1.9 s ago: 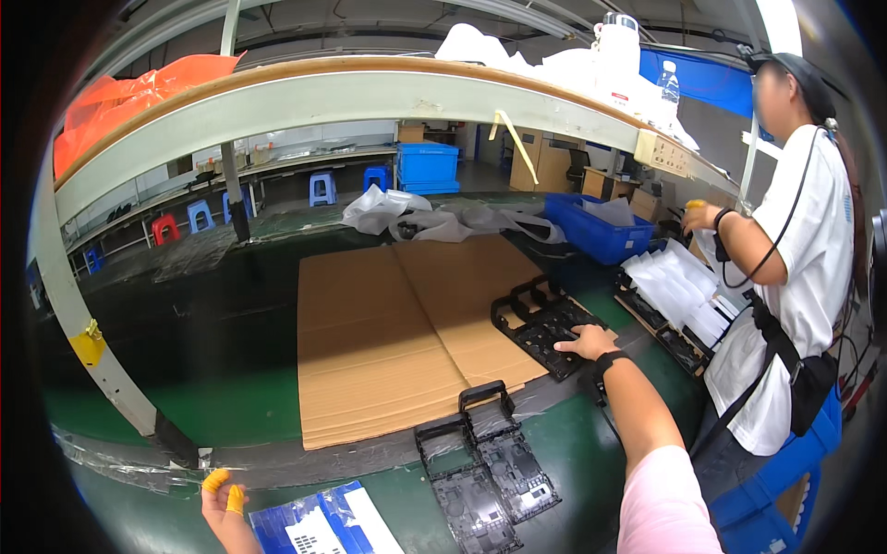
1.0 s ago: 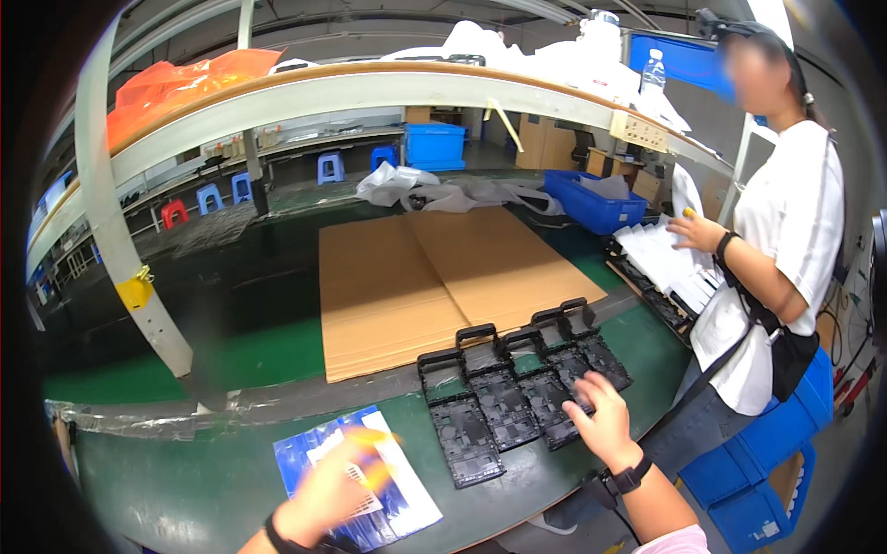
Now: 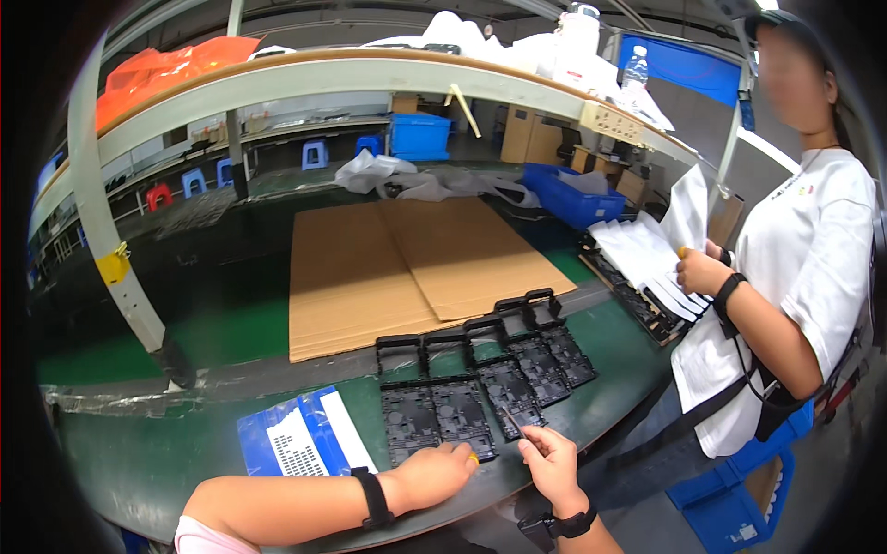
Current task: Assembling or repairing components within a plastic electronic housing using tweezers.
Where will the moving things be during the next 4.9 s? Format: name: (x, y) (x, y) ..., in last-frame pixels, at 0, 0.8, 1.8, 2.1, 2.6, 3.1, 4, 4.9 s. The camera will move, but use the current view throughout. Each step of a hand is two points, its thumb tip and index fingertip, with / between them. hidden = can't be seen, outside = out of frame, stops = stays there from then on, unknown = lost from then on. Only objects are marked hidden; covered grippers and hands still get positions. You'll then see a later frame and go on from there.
black plastic housing: (409, 413) (237, 390) hidden hidden hidden hidden hidden hidden
black plastic housing: (459, 404) (322, 316) (76, 411) stops
metal tweezers: (514, 424) (485, 431) (455, 415) (444, 388) (451, 411) stops
left hand: (464, 475)/(460, 466) (224, 352)/(233, 322) (83, 448)/(85, 448) unknown
right hand: (523, 444)/(522, 434) (501, 450)/(499, 438) (467, 432)/(464, 418) (457, 421)/(453, 396) (489, 458)/(480, 430) (467, 529)/(436, 510) (312, 52)/(328, 37) outside

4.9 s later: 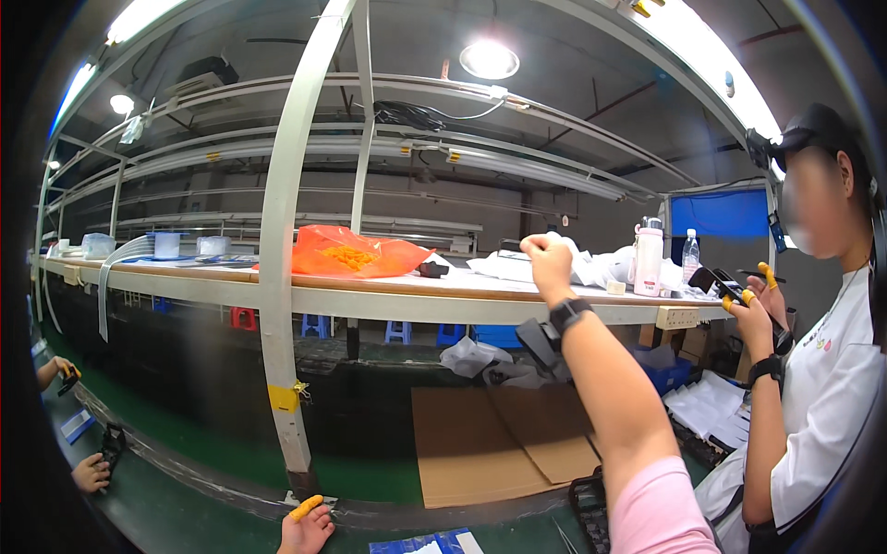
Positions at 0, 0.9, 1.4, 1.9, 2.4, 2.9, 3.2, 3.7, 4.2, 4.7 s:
metal tweezers: (564, 536) (564, 536) (564, 536) (564, 536) (564, 536) (565, 534) (564, 535) (559, 538) outside (634, 548)
left hand: (303, 503)/(321, 498) (387, 550)/(392, 536) (387, 545)/(394, 530) (386, 545)/(393, 531) (388, 543)/(393, 530) (385, 545)/(390, 531) (387, 545)/(392, 531) (386, 545)/(392, 532) (383, 544)/(388, 532) (378, 539)/(382, 527)
right hand: (526, 248)/(527, 247) (592, 416)/(606, 377) (569, 536)/(576, 521) (565, 553)/(571, 539) outside outside outside outside outside outside

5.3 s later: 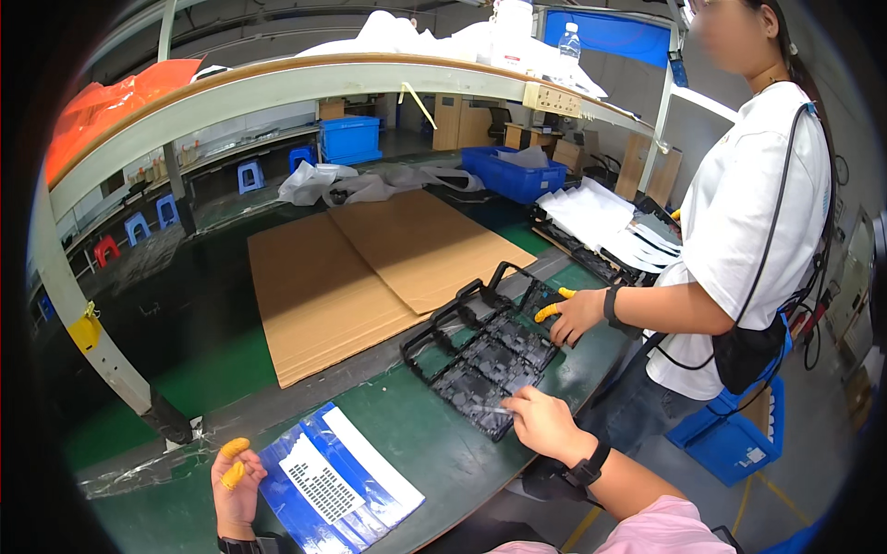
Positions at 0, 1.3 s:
black plastic housing: (464, 389) (227, 434)
metal tweezers: (502, 410) (349, 397)
left hand: (238, 464)/(241, 442) (229, 445)/(219, 423)
right hand: (518, 416)/(507, 405) (330, 402)/(319, 426)

